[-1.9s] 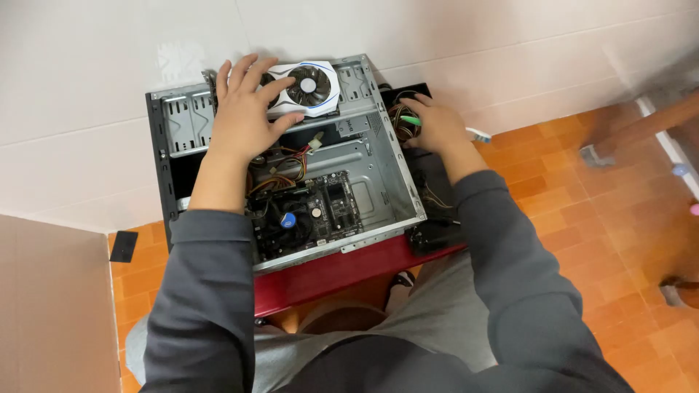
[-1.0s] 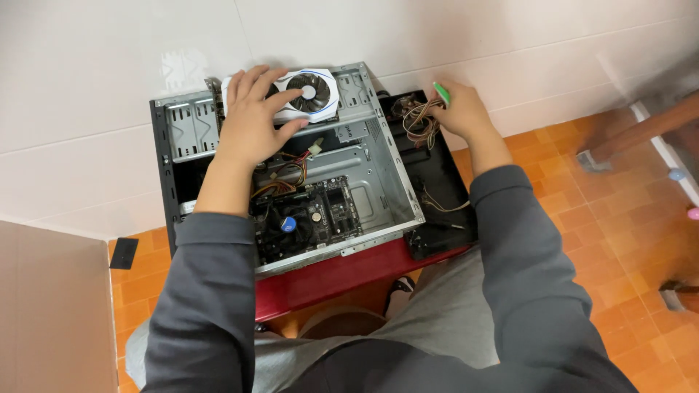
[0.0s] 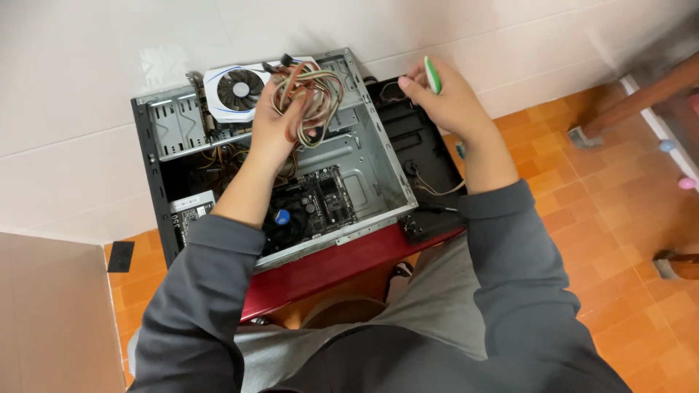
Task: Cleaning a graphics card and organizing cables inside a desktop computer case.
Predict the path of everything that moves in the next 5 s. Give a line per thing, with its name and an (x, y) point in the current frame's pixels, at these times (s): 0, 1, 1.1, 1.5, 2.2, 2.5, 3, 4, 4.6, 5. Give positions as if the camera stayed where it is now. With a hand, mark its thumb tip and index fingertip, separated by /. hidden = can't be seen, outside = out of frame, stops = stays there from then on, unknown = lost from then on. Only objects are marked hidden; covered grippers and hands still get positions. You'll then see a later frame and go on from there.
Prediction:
green and white toothbrush: (436, 83) (408, 148) (417, 165) stops
multicolored cable bundle with small port board: (308, 98) (308, 98) (305, 95) (272, 66) (261, 67) (252, 74) (266, 73) (235, 73) (189, 82) (163, 99)
left hand: (307, 91)/(296, 77) (311, 94)/(298, 69) (309, 93)/(292, 66) (257, 63)/(249, 37) (200, 58)/(215, 44) (163, 55)/(179, 39) (95, 65)/(107, 43) outside/(0, 69) outside outside
right hand: (405, 84)/(411, 78) (422, 149)/(423, 131) (410, 136)/(415, 117) (294, 57)/(284, 35) (312, 60)/(314, 76) (314, 83)/(333, 93) (336, 59)/(353, 68) (337, 65)/(313, 70) (340, 38)/(316, 57) (295, 69)/(286, 62)

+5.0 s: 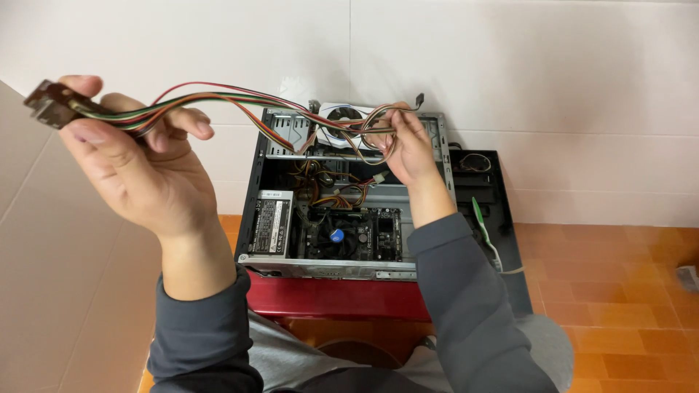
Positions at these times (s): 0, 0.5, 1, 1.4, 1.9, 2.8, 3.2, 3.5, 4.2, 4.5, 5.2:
multicolored cable bundle with small port board: (295, 112) (258, 164) (247, 165) (263, 162) (320, 140) (283, 129) (286, 120) (255, 125) (306, 208) (298, 204) (326, 201)
left hand: (82, 130)/(86, 80) outside/(39, 124) outside/(9, 112) outside/(67, 83) (147, 90)/(151, 31) (20, 107)/(64, 47) (33, 103)/(45, 31) outside (32, 167)/(48, 142) (22, 177)/(36, 150) (87, 128)/(102, 120)
right hand: (398, 115)/(393, 108) (402, 106)/(403, 97) (354, 144)/(361, 152) (361, 142)/(366, 155) (353, 153)/(335, 142) (329, 190)/(305, 183) (351, 188)/(342, 204) (356, 144)/(367, 156) (548, 234)/(532, 244) (505, 227)/(485, 180) (550, 253)/(571, 284)

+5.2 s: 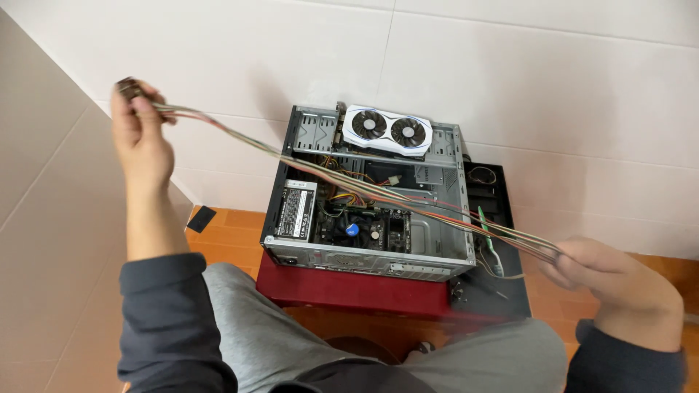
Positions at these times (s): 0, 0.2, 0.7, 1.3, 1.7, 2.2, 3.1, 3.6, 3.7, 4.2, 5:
multicolored cable bundle with small port board: (355, 186) (384, 156) (383, 76) (421, 108) (422, 88) (468, 101) (440, 130) (401, 155) (406, 147) (426, 148) (434, 158)
left hand: (141, 96)/(155, 90) (208, 84)/(223, 83) (320, 134)/(331, 120) (442, 124)/(347, 8) (425, 97)/(437, 90) (424, 133)/(424, 135) (418, 148)/(399, 142) (402, 131)/(386, 121) (410, 134)/(392, 123) (414, 140)/(405, 150) (415, 170)/(416, 167)
right hand: (556, 254)/(573, 284) (661, 233)/(636, 276) outside/(687, 38) outside/(480, 34) (505, 20)/(526, 45) (661, 19)/(674, 16) (503, 65)/(481, 75) (415, 132)/(406, 153) (429, 134)/(417, 176) (467, 138)/(462, 135) (477, 138)/(460, 136)

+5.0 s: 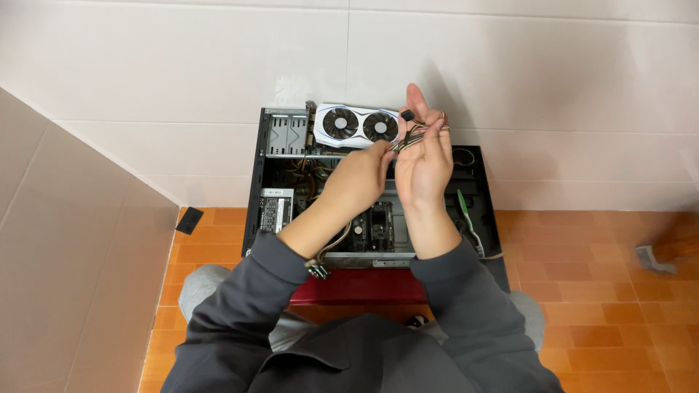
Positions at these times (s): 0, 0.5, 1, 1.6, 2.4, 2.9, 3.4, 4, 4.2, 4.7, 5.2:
multicolored cable bundle with small port board: (406, 142) (404, 146) (390, 156) (387, 169) (393, 159) (395, 163) (393, 159) (386, 160) (384, 160) (380, 153) (384, 151)
left hand: (388, 156)/(391, 152) (384, 190)/(392, 203) (384, 169)/(372, 158) (377, 160)/(367, 146) (377, 184)/(376, 157) (377, 189)/(379, 182) (389, 181)/(379, 168) (393, 166)/(385, 159) (393, 169)/(387, 157) (391, 168)/(387, 147) (387, 157)/(390, 147)
right hand: (447, 118)/(430, 118) (422, 130)/(406, 134) (419, 156)/(379, 183) (416, 160)/(413, 201) (443, 133)/(425, 146) (445, 137)/(418, 145) (465, 147)/(402, 133) (402, 151)/(391, 147) (402, 148)/(387, 144) (397, 141)/(377, 132) (405, 132)/(371, 125)

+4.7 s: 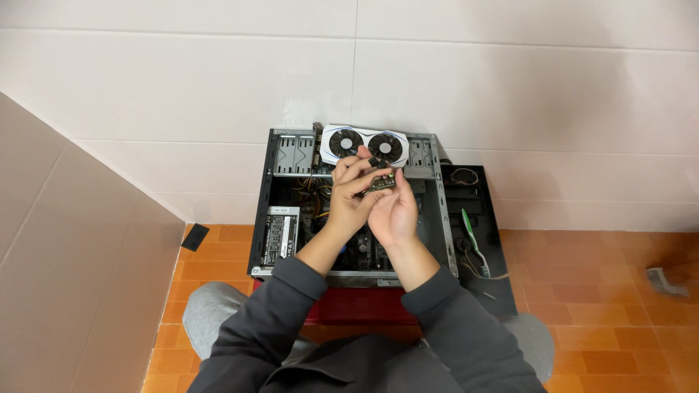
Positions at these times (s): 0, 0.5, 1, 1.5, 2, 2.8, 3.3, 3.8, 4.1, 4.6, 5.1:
multicolored cable bundle with small port board: (382, 177) (386, 174) (379, 161) (373, 160) (364, 160) (382, 170) (378, 178) (383, 176) (398, 176) (410, 173) (409, 166)
left hand: (393, 191)/(389, 171) (389, 180)/(392, 171) (378, 166)/(383, 156) (370, 164)/(382, 157) (365, 158)/(359, 140) (392, 172)/(388, 152) (395, 173)/(388, 156) (396, 177)/(391, 155) (389, 171)/(392, 160) (399, 184)/(399, 174) (401, 178)/(399, 166)
right hand: (399, 166)/(380, 156) (407, 156)/(374, 149) (397, 145)/(372, 144) (389, 141)/(365, 139) (379, 150)/(390, 133) (392, 156)/(389, 156) (393, 159)/(390, 159) (402, 160)/(394, 162) (424, 156)/(411, 161) (439, 152)/(427, 164) (436, 148)/(427, 156)

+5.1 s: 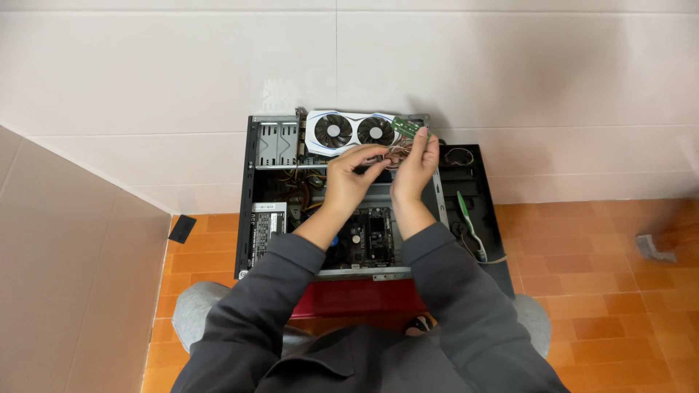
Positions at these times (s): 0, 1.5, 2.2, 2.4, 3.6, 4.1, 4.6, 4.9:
multicolored cable bundle with small port board: (399, 148) (363, 151) (370, 161) (372, 166) (374, 148) (368, 151) (376, 150) (376, 151)
left hand: (390, 162)/(388, 149) (362, 148)/(363, 122) (370, 162)/(374, 138) (370, 163)/(377, 143) (371, 148)/(370, 126) (357, 139)/(361, 129) (364, 146)/(366, 137) (364, 153)/(366, 147)
right hand: (427, 128)/(417, 136) (381, 145)/(369, 131) (372, 175)/(370, 148) (369, 173)/(364, 153) (373, 144)/(369, 133) (366, 146)/(362, 137) (377, 139)/(373, 131) (378, 140)/(374, 127)

